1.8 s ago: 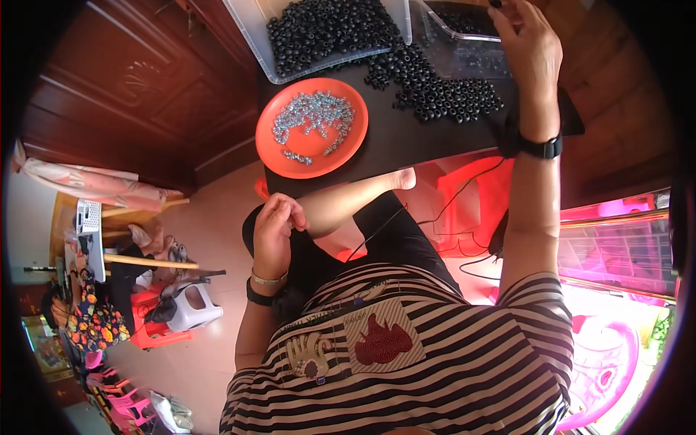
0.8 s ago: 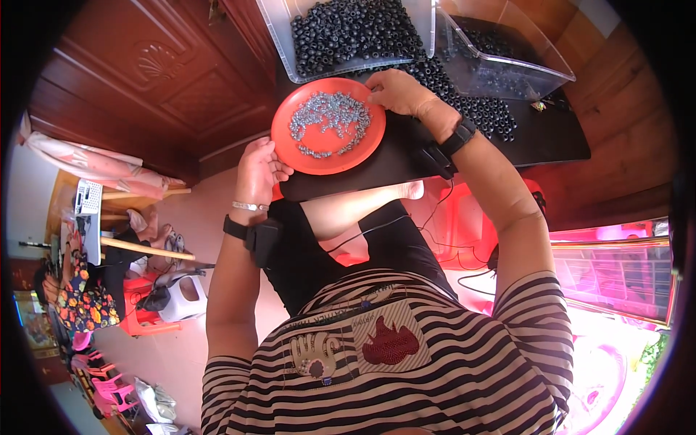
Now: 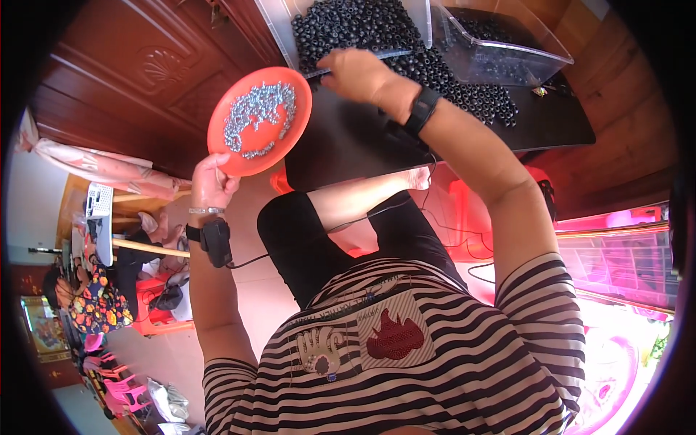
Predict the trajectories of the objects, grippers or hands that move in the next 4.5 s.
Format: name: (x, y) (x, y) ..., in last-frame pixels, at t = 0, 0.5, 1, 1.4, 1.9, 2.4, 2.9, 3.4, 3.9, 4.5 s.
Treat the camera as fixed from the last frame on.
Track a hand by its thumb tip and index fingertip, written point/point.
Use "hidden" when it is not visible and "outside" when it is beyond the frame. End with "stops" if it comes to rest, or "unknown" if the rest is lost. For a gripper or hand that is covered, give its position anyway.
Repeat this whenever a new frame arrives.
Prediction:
orange plate of small silver parts: (260, 121) (268, 135) (287, 117) (303, 115) stops
small black plastic piece: hidden hidden hidden hidden hidden (353, 77) (296, 124) (288, 133) (279, 148) (268, 166)
left hand: (225, 151)/(233, 152) (240, 160)/(243, 161) (255, 137)/(257, 141) (269, 135)/(273, 145) (258, 142)/(263, 148) (244, 144)/(258, 139) (284, 127)/(300, 126) (278, 137)/(294, 131) (260, 158)/(278, 149) (258, 168)/(276, 156)
right hand: (323, 81)/(325, 72) (312, 95)/(309, 91) (332, 90)/(332, 84) (359, 86)/(351, 82) (373, 86)/(365, 83) (361, 83)/(359, 74) (303, 130)/(296, 118) (291, 142)/(283, 128) (277, 165)/(264, 152) (269, 176)/(263, 162)

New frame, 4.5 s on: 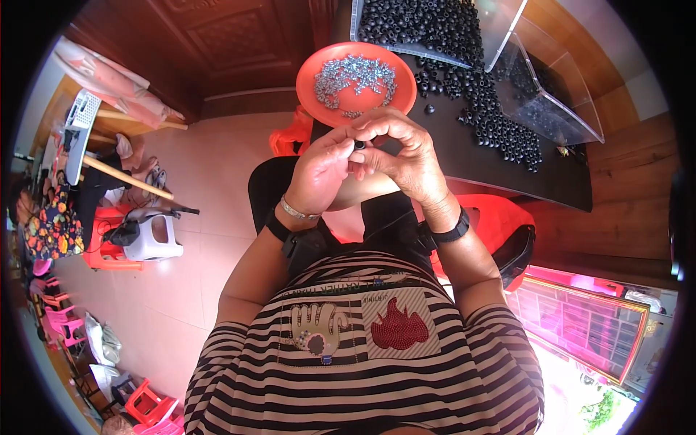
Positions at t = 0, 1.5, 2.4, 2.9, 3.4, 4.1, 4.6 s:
small black plastic piece: (359, 145) hidden hidden (355, 153) (346, 157) (357, 148) (365, 149)
small black plastic piece: hidden hidden hidden hidden (413, 90) (398, 122) (373, 146)
right hand: (356, 156)/(361, 139) (366, 100)/(353, 97) (355, 141)/(348, 132) (367, 156)/(362, 146) (418, 93)/(420, 88) (409, 120)/(395, 112) (384, 152)/(376, 134)

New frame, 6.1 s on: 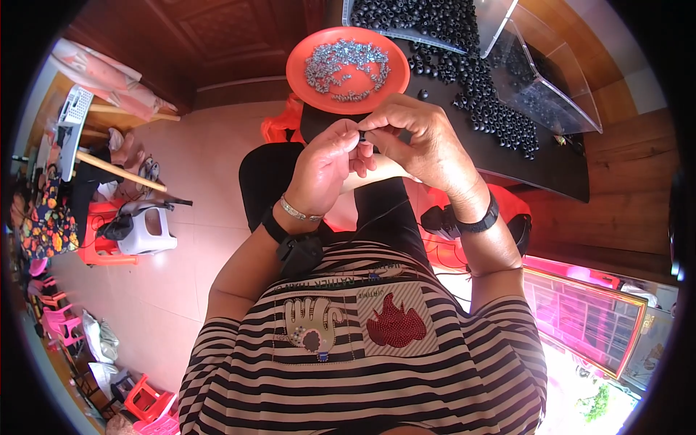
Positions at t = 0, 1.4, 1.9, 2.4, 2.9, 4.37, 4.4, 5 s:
small black plastic piece: hidden hidden hidden hidden hidden (385, 119) (383, 122) (372, 139)
left hand: (350, 131)/(362, 138) (347, 133)/(366, 139) (348, 134)/(365, 140) (347, 135)/(362, 142) (340, 133)/(365, 137) (355, 122)/(379, 133) (357, 122)/(381, 133) (360, 138)/(373, 134)
right hand: (374, 136)/(367, 124) (365, 152)/(363, 130) (358, 158)/(363, 132) (360, 149)/(363, 133) (455, 83)/(460, 71) (396, 128)/(389, 110) (391, 133)/(385, 116) (373, 156)/(372, 129)

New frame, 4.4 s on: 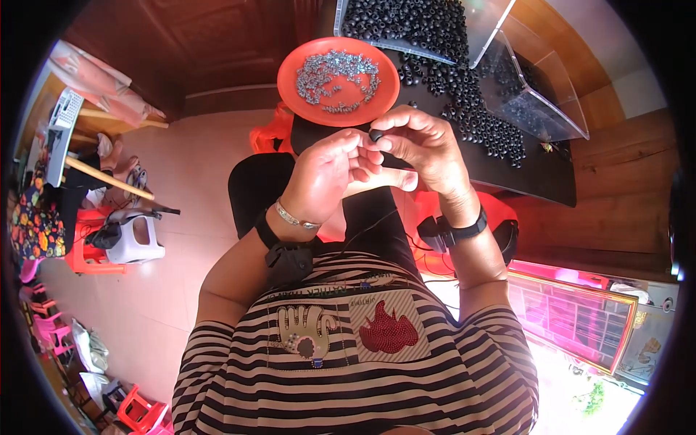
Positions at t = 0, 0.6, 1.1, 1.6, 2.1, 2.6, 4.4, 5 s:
small black plastic piece: (375, 135) (363, 151) (362, 156) (362, 158) (342, 156) (343, 158) (322, 158) (350, 65)
left hand: (349, 135)/(373, 145) (352, 150)/(364, 146) (346, 149)/(367, 150) (349, 155)/(366, 156) (329, 153)/(343, 162) (332, 155)/(341, 163) (311, 155)/(322, 163) (343, 59)/(347, 64)
right hand: (383, 146)/(377, 129) (364, 168)/(364, 141) (364, 170)/(358, 148) (362, 170)/(361, 152) (392, 140)/(389, 130) (369, 93)/(365, 84) (361, 87)/(356, 81) (355, 65)/(352, 58)

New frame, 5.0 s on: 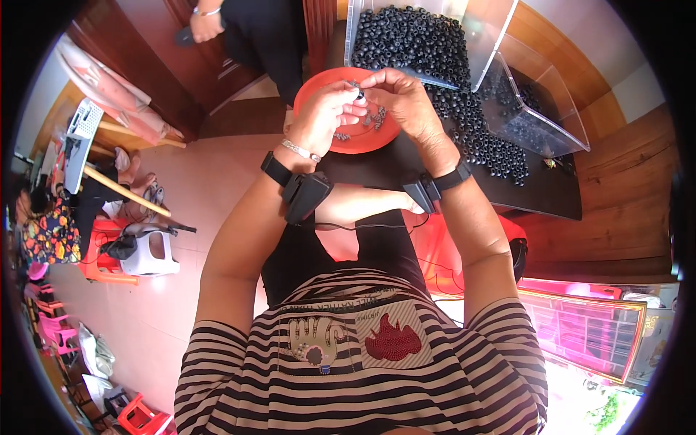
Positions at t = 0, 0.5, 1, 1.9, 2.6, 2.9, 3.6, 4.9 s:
small black plastic piece: (360, 95) (347, 89) (347, 91) hidden hidden hidden hidden (298, 119)
left hand: (353, 89)/(357, 93) (338, 85)/(348, 97) (335, 86)/(345, 98) (362, 104)/(362, 117) (370, 96)/(371, 108) (368, 90)/(370, 103) (367, 114)/(365, 121) (288, 117)/(298, 126)
right hand: (365, 94)/(362, 87) (358, 99)/(355, 92) (360, 99)/(359, 98) (368, 109)/(367, 118) (374, 104)/(370, 105) (371, 103)/(371, 103) (366, 105)/(366, 116) (353, 109)/(336, 100)

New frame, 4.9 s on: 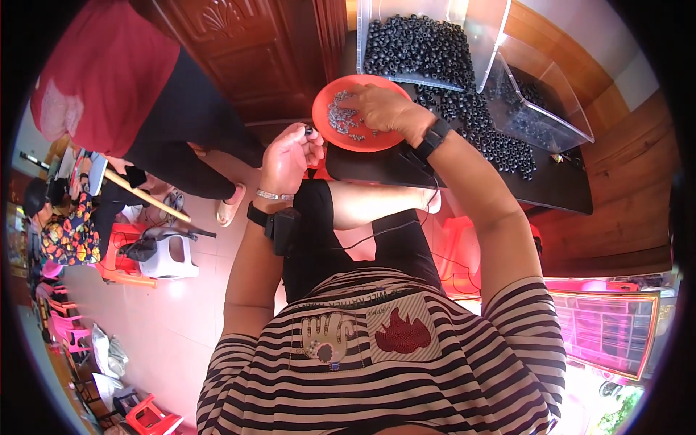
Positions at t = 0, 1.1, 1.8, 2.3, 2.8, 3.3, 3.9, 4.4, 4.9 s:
small black plastic piece: (309, 130) (316, 141) (302, 153) (343, 129) (353, 131) (360, 142) (352, 150) (330, 161) (330, 167)
tiny silver metal part: hidden hidden (372, 107) (379, 111) (370, 122) (361, 140) (352, 149) (330, 160) (330, 166)
left hand: (299, 129)/(310, 137) (307, 138)/(317, 142) (293, 154)/(305, 157) (332, 129)/(345, 131) (341, 130)/(353, 131) (349, 140)/(359, 141) (339, 148)/(353, 154) (317, 161)/(333, 167) (319, 167)/(333, 174)
right hand: (362, 116)/(346, 107) (380, 121)/(378, 116) (380, 110)/(373, 107) (384, 113)/(380, 109) (379, 124)/(371, 119) (367, 143)/(361, 140) (404, 121)/(403, 118) (449, 118)/(447, 111) (441, 113)/(441, 109)

